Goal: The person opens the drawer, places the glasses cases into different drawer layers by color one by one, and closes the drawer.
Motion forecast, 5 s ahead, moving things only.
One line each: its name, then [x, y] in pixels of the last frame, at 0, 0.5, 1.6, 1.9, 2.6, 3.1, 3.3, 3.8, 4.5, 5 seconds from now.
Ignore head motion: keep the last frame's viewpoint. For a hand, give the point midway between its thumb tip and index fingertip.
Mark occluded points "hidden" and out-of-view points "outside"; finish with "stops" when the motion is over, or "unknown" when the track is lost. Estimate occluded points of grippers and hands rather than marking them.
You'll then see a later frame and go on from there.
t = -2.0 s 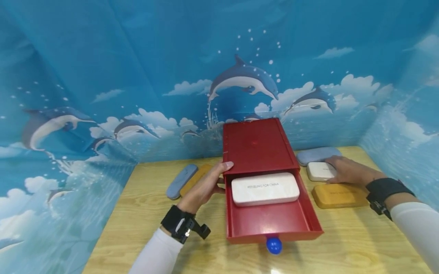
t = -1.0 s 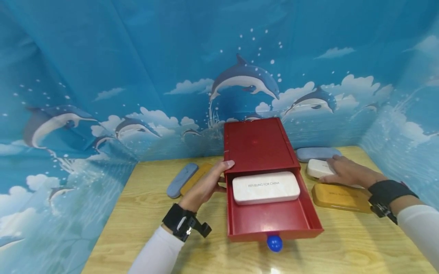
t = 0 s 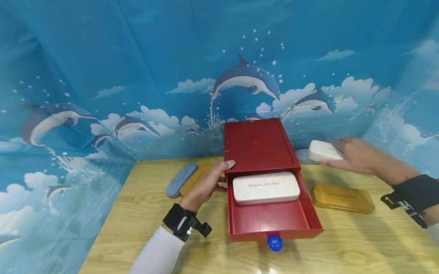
white glasses case: [331, 154] [322, 150] [278, 186] [271, 196] [265, 207] [267, 209] [267, 209] [270, 212] stops
right hand: [325, 155] [317, 153] [268, 188] [261, 198] [256, 212] [257, 215] [255, 214] [257, 214] stops

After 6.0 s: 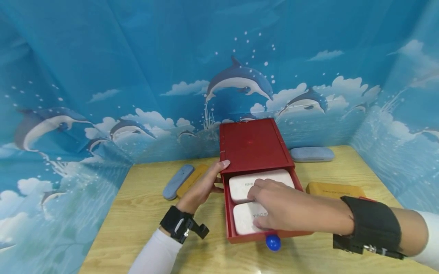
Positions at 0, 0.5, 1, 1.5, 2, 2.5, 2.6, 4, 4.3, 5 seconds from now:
red drawer with blue knob: [269, 208] [269, 208] [269, 208] [269, 208] [269, 207] [266, 202] [265, 200] [259, 184] [258, 182] [257, 177]
right hand: [251, 213] [253, 219] [272, 248] [287, 265] [270, 248] [266, 242] [265, 239] [255, 201] [254, 195] [252, 186]

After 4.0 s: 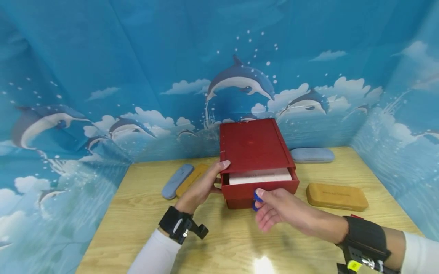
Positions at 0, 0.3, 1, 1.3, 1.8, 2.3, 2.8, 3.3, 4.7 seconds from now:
red drawer with blue knob: [256, 198] [256, 198] [256, 198] [256, 198] [256, 198] [256, 198] [257, 193] [258, 197] [262, 213]
right hand: [255, 202] [255, 196] [253, 187] [253, 187] [259, 200] [257, 196] [251, 198] [253, 208] [260, 243]

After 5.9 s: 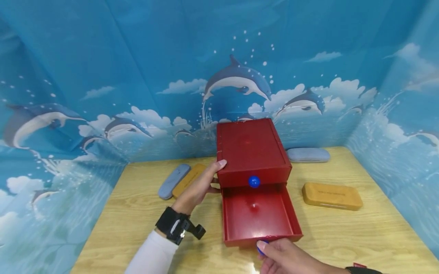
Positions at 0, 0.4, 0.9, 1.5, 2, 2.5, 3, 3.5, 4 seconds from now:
right hand: [258, 254] [269, 264] [286, 269] [306, 222] [310, 191] [313, 189] [316, 190] [315, 194] [316, 195]

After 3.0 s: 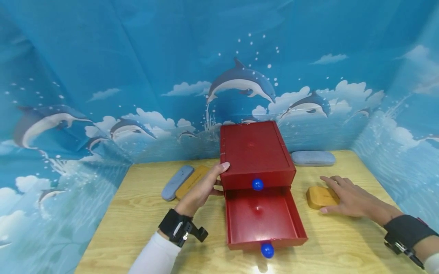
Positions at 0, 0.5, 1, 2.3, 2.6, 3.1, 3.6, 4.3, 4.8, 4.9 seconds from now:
yellow glasses case: [336, 199] [336, 199] [337, 199] [333, 195] [328, 200] [295, 208] [273, 213] [261, 215] [262, 209] [261, 208]
right hand: [320, 193] [320, 198] [321, 199] [318, 195] [313, 201] [281, 207] [261, 214] [246, 216] [247, 212] [247, 212]

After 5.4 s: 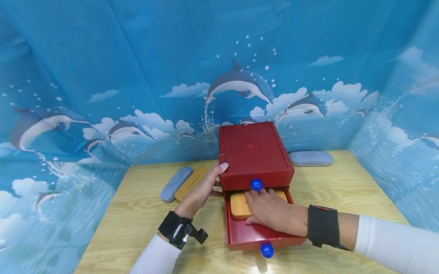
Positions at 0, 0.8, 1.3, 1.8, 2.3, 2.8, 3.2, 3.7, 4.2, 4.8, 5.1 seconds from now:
left hand: [227, 165] [226, 165] [226, 164] [227, 165] [227, 165] [227, 165] [227, 165] [224, 164] [212, 170] [201, 177] [201, 178]
right hand: [245, 211] [247, 211] [252, 216] [270, 155] [282, 148] [272, 160] stops

